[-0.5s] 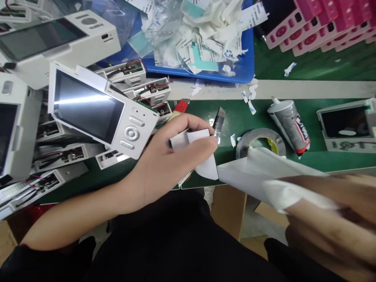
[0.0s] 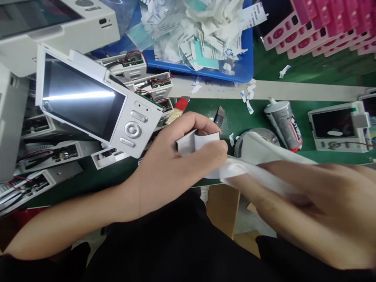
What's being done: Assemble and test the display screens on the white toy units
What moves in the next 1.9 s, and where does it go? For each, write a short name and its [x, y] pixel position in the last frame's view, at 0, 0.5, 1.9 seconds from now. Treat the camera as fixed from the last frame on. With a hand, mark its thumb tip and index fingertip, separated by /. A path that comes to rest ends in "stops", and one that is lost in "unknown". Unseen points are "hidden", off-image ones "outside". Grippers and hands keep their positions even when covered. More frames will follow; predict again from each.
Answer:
white wiping cloth: hidden [228, 214] [204, 217]
small black display screen: [201, 147] [208, 154] [206, 154]
left hand: [226, 143]/[217, 143] [234, 141]/[221, 137] [247, 143]/[233, 128]

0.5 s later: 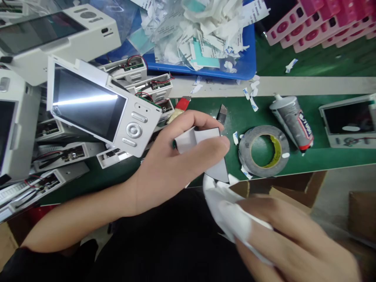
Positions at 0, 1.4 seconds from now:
white wiping cloth: [229, 211] [204, 214]
left hand: [232, 138]/[220, 135] [243, 140]/[230, 125]
right hand: [230, 219]/[204, 210] [210, 207]/[190, 193]

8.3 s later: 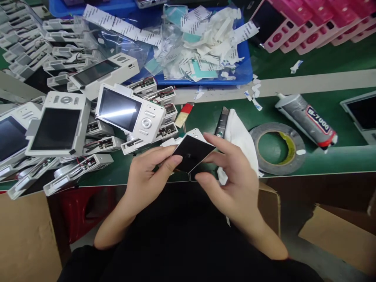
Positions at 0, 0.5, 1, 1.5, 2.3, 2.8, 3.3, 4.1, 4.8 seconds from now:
open white toy camera housing: [187, 139] [187, 139] [187, 139] [187, 139] [187, 139] [187, 139] [176, 164] [173, 165] [171, 165]
small black display screen: [193, 153] [194, 155] [192, 158] [196, 159] [199, 202] hidden hidden [202, 155] [203, 154]
left hand: [182, 156]/[189, 158] [181, 159]/[188, 157] [181, 160]/[187, 156] [187, 168]/[198, 169] [201, 194]/[186, 193] [162, 186]/[160, 149] [163, 182]/[158, 160] [162, 183]/[158, 158] [159, 179]/[157, 157]
right hand: [190, 168]/[200, 135] [186, 172]/[202, 125] [205, 165]/[197, 131] [207, 153]/[191, 161] [207, 193]/[185, 183] unknown

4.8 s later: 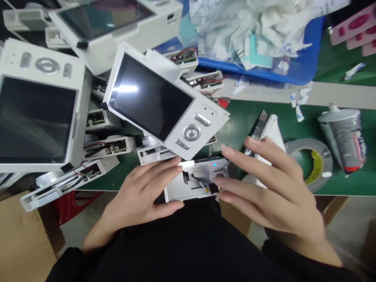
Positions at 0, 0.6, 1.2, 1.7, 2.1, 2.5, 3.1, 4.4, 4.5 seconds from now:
open white toy camera housing: [195, 179] [202, 184] [197, 182] stops
roll of 3M double-sided tape: [307, 164] [307, 164] [363, 176] hidden hidden [138, 220] outside outside hidden
left hand: [180, 196]/[180, 169] [175, 188]/[186, 170] [169, 186]/[181, 167] unknown
right hand: [214, 191]/[210, 184] [316, 189]/[287, 186] outside/[359, 191] unknown

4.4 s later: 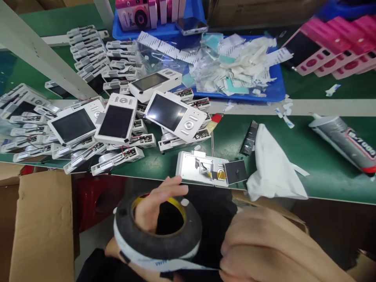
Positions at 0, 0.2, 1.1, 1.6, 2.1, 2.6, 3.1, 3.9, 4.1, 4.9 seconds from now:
roll of 3M double-sided tape: [157, 230] [135, 212] [145, 206] [148, 194] [150, 184] [152, 177] [152, 179] [151, 184] [151, 186] [148, 185]
short strip of tape: hidden hidden [191, 197] [204, 222] [208, 164] [192, 164] [190, 167] stops
left hand: [183, 220]/[170, 184] [159, 227]/[142, 188] [178, 210]/[170, 213] unknown
right hand: [196, 232]/[198, 216] [211, 217]/[208, 221] [202, 190]/[198, 193] [213, 213]/[206, 219] [230, 170]/[209, 163] [209, 165]/[192, 162] [204, 166]/[186, 166] [198, 165]/[188, 163] [198, 166]/[188, 164] [209, 180]/[187, 163]

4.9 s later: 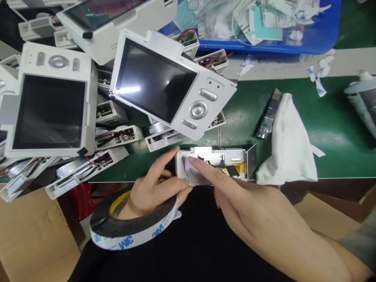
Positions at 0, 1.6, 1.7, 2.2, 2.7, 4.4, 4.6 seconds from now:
roll of 3M double-sided tape: [134, 217] hidden hidden hidden hidden [138, 269] [156, 246]
short strip of tape: [189, 168] [196, 175] [196, 175] [196, 175] [196, 175] [196, 175] hidden
short strip of tape: hidden hidden hidden hidden hidden [236, 184] [213, 177]
right hand: [219, 185]/[187, 162] [223, 230]/[198, 211] [209, 243]/[185, 222] [211, 234]/[187, 213] [244, 245]/[239, 259] [261, 185]/[233, 181] [237, 177]/[206, 177]

